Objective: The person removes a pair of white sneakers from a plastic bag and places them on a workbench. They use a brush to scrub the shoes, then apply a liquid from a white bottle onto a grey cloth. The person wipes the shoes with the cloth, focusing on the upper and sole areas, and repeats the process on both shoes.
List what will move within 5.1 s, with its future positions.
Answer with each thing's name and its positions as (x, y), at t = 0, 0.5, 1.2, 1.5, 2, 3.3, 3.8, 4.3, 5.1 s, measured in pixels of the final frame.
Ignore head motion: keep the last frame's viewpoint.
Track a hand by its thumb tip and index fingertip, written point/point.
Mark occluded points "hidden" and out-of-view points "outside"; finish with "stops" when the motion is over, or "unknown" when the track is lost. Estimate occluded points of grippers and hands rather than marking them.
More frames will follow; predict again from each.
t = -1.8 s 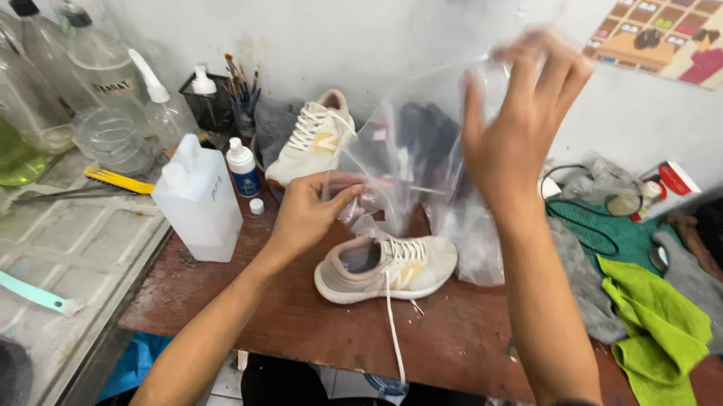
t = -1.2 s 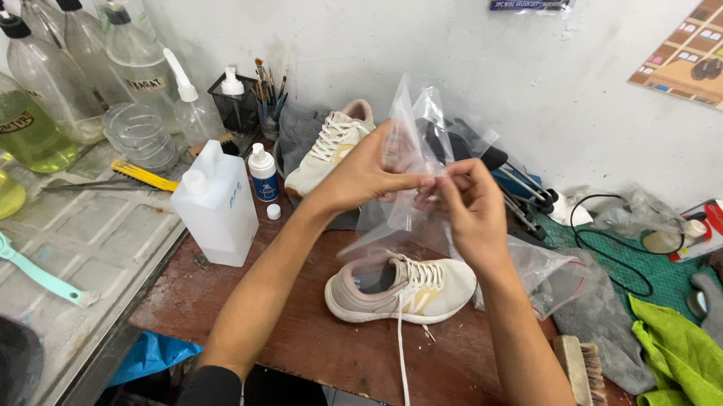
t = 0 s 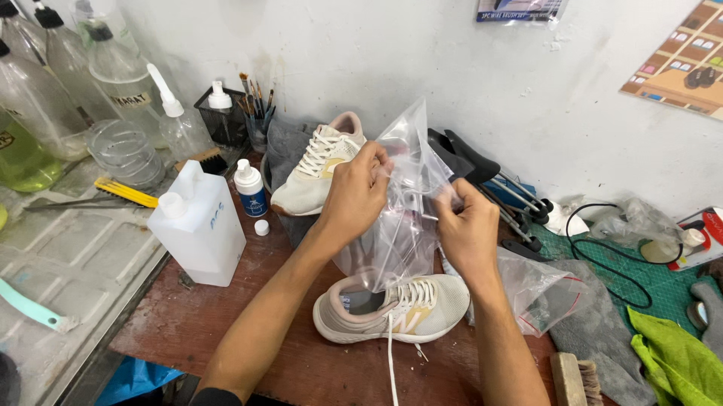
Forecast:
clear plastic zip bag: (404, 197) (424, 171) (505, 232) (453, 241) (452, 227) (501, 322) (517, 295) (395, 191) (371, 215)
white sneaker with yellow logo: (392, 310) (392, 310) (392, 310) (392, 310) (392, 310) (407, 348) (399, 347) (399, 347) (406, 345)
white sneaker with yellow logo: (317, 166) (317, 166) (317, 166) (317, 166) (317, 166) (340, 253) (340, 322) (328, 347) (328, 347)
left hand: (387, 174)/(388, 173) (427, 200)/(423, 191) (423, 197)/(429, 179) (481, 377)/(515, 322) (482, 364)/(527, 342) (322, 274)/(328, 270) (314, 337)/(319, 345) (379, 263)/(394, 232) (371, 265)/(398, 236)
right hand: (446, 200)/(448, 215) (441, 187)/(442, 197) (422, 254)/(412, 218) (377, 204)/(429, 135) (409, 184)/(406, 171) (406, 312)/(397, 309) (439, 276)/(406, 226) (395, 176)/(347, 157) (411, 385)/(415, 370)

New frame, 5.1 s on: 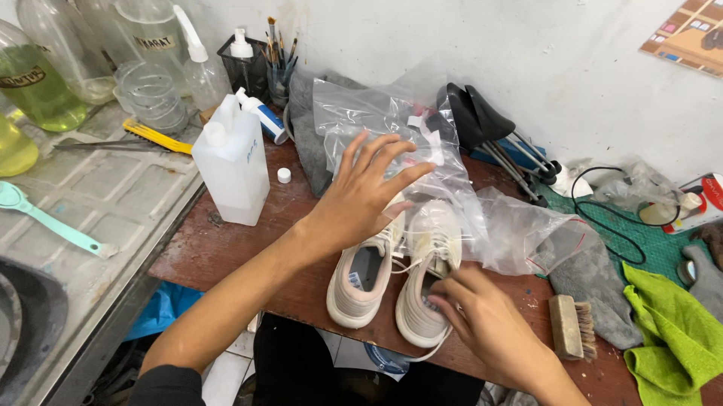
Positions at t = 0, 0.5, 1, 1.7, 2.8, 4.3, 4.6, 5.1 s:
clear plastic zip bag: (401, 152) (388, 140) (393, 144) (385, 152) (365, 237) (436, 256) (435, 254) (439, 273)
white sneaker with yellow logo: (429, 271) (428, 268) (433, 263) (437, 315) (431, 253) (437, 195) (432, 192) (440, 249)
white sneaker with yellow logo: (366, 262) (366, 262) (367, 259) (394, 356) (375, 294) (383, 199) (378, 205) (384, 225)
left hand: (397, 202)/(427, 170) (388, 198)/(393, 193) (398, 200)/(395, 193) (409, 223)/(407, 213) (473, 346)/(493, 340) outside (386, 353)/(404, 332) (355, 173)/(357, 173)
right hand: (431, 307)/(433, 297) (446, 274)/(445, 270) (372, 290)/(384, 280) (495, 397)/(490, 402) (453, 337)/(453, 329) (414, 201)/(421, 202) (401, 235)/(406, 227) (389, 290)/(405, 273)

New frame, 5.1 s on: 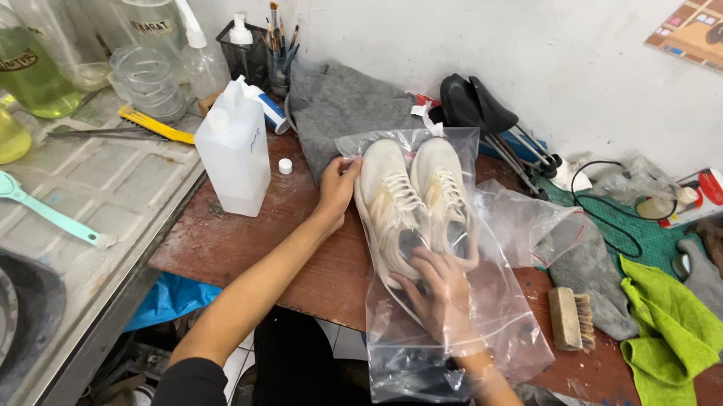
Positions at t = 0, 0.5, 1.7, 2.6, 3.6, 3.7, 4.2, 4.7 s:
clear plastic zip bag: (441, 265) (443, 268) (421, 268) stops
white sneaker with yellow logo: (392, 214) (402, 216) (596, 264) (403, 217) (402, 213) (404, 215) (412, 217) (402, 235)
wooden scrubbing brush: (572, 319) (572, 319) (572, 319) (572, 319) (572, 319) (572, 319) (574, 313) (453, 191)
left hand: (360, 164)/(361, 164) (364, 164)/(366, 164) (392, 177)/(376, 144) (382, 194)/(408, 178) (380, 194)/(407, 178) (379, 194)/(404, 177) (387, 196)/(419, 202) (395, 185)/(431, 202)
right hand: (393, 280)/(410, 264) (408, 290)/(423, 270) (613, 369)/(644, 331) (445, 194)/(443, 186) (438, 208)/(437, 198) (461, 208)/(461, 204) (561, 330)/(592, 311) (472, 205)/(456, 190)

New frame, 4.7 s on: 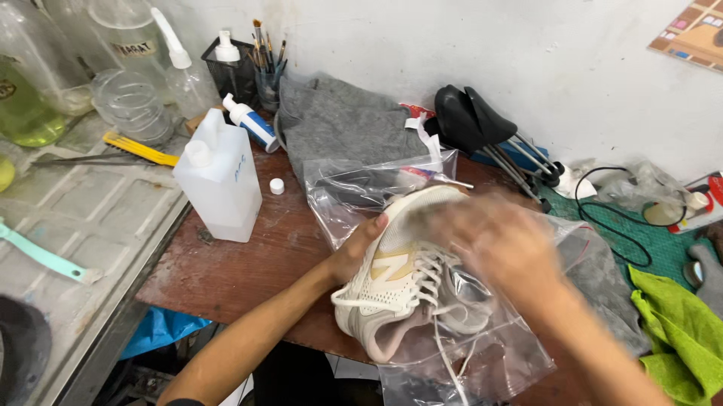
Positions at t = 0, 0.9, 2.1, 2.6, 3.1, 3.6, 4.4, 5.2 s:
white sneaker with yellow logo: (395, 271) (395, 259) (383, 208) (383, 242) (393, 271) (400, 257) (340, 155) (423, 224)
wooden scrubbing brush: (446, 223) (470, 210) (403, 317) (464, 249) (550, 188) (412, 312) (552, 302) (436, 287)
left hand: (385, 219)/(425, 232) (379, 213)/(409, 210) (341, 185)/(392, 175) (379, 210)/(391, 197) (392, 220)/(431, 244) (397, 217)/(415, 237) (326, 115)/(322, 116) (353, 208)/(356, 228)
right hand: (467, 237)/(449, 225) (482, 239)/(455, 242) (430, 317)/(421, 296) (476, 251)/(471, 236) (548, 223)/(533, 185) (428, 293)/(415, 283) (550, 312)/(559, 282) (445, 274)/(441, 266)

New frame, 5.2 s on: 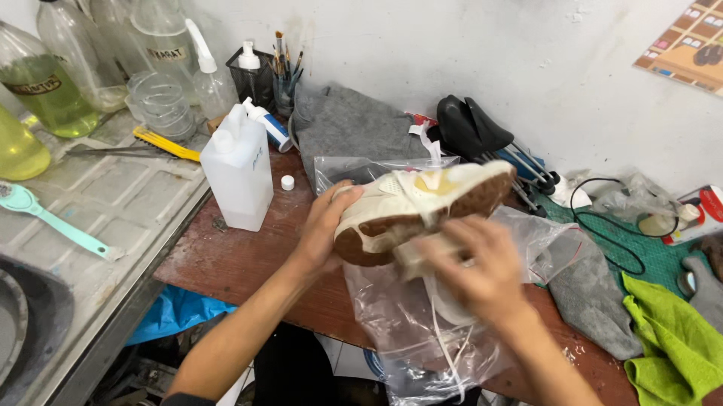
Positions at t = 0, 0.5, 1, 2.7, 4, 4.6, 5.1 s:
white sneaker with yellow logo: (420, 209) (419, 208) (418, 217) (365, 168) (331, 206) stops
wooden scrubbing brush: (427, 254) (481, 220) (513, 202) (551, 337) stops
grey cloth: (593, 299) (593, 299) (593, 299) (655, 286) (310, 189) (382, 198) (374, 202)
white plastic jug: (237, 170) (237, 170) (237, 170) (237, 170) (263, 128) (291, 74) (283, 128)
left hand: (359, 191)/(360, 210) (371, 228)/(356, 239) (373, 241)/(357, 249) (365, 239)/(348, 225) (301, 143)/(322, 98) (363, 112)/(397, 83) (319, 147)/(366, 104)
right hand: (438, 254)/(435, 246) (478, 240)/(483, 230) (511, 226)/(521, 210) (716, 253)/(717, 250) (357, 130)/(356, 122) (410, 134)/(413, 140) (395, 144)/(393, 138)

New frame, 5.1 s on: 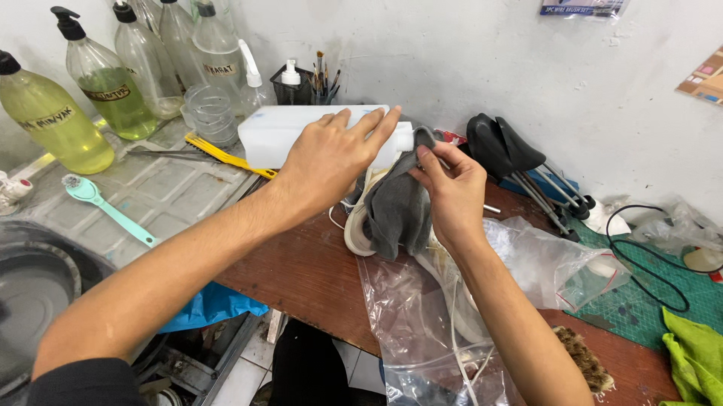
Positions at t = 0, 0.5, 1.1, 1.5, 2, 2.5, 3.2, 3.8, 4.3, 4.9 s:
white sneaker with yellow logo: (365, 209) (365, 209) (365, 209) (365, 209) (388, 171) (398, 207) (446, 218) (444, 211) (436, 216) (456, 249)
grey cloth: (400, 205) (393, 208) (429, 193) (585, 205) (612, 250) (574, 269) (485, 277) (478, 277) (512, 284) (526, 289)
white plastic jug: (320, 136) (308, 115) (307, 176) (290, 179) (288, 184) stops
left hand: (351, 155)/(397, 116) (349, 147)/(399, 121) (318, 193)/(295, 138) (312, 204)/(275, 173) (364, 188)/(372, 181) (352, 218)/(379, 208) (428, 276)/(417, 279) (426, 266)/(394, 286) (414, 273)/(381, 292) (411, 311)/(391, 314)
right hand: (423, 155)/(422, 150) (410, 161)/(414, 155) (479, 153)/(477, 138) (706, 170)/(702, 148) (716, 219)/(705, 217) (632, 241)/(676, 202) (479, 296)/(486, 273) (443, 309)/(442, 292) (553, 278)/(558, 277) (551, 274)/(576, 274)

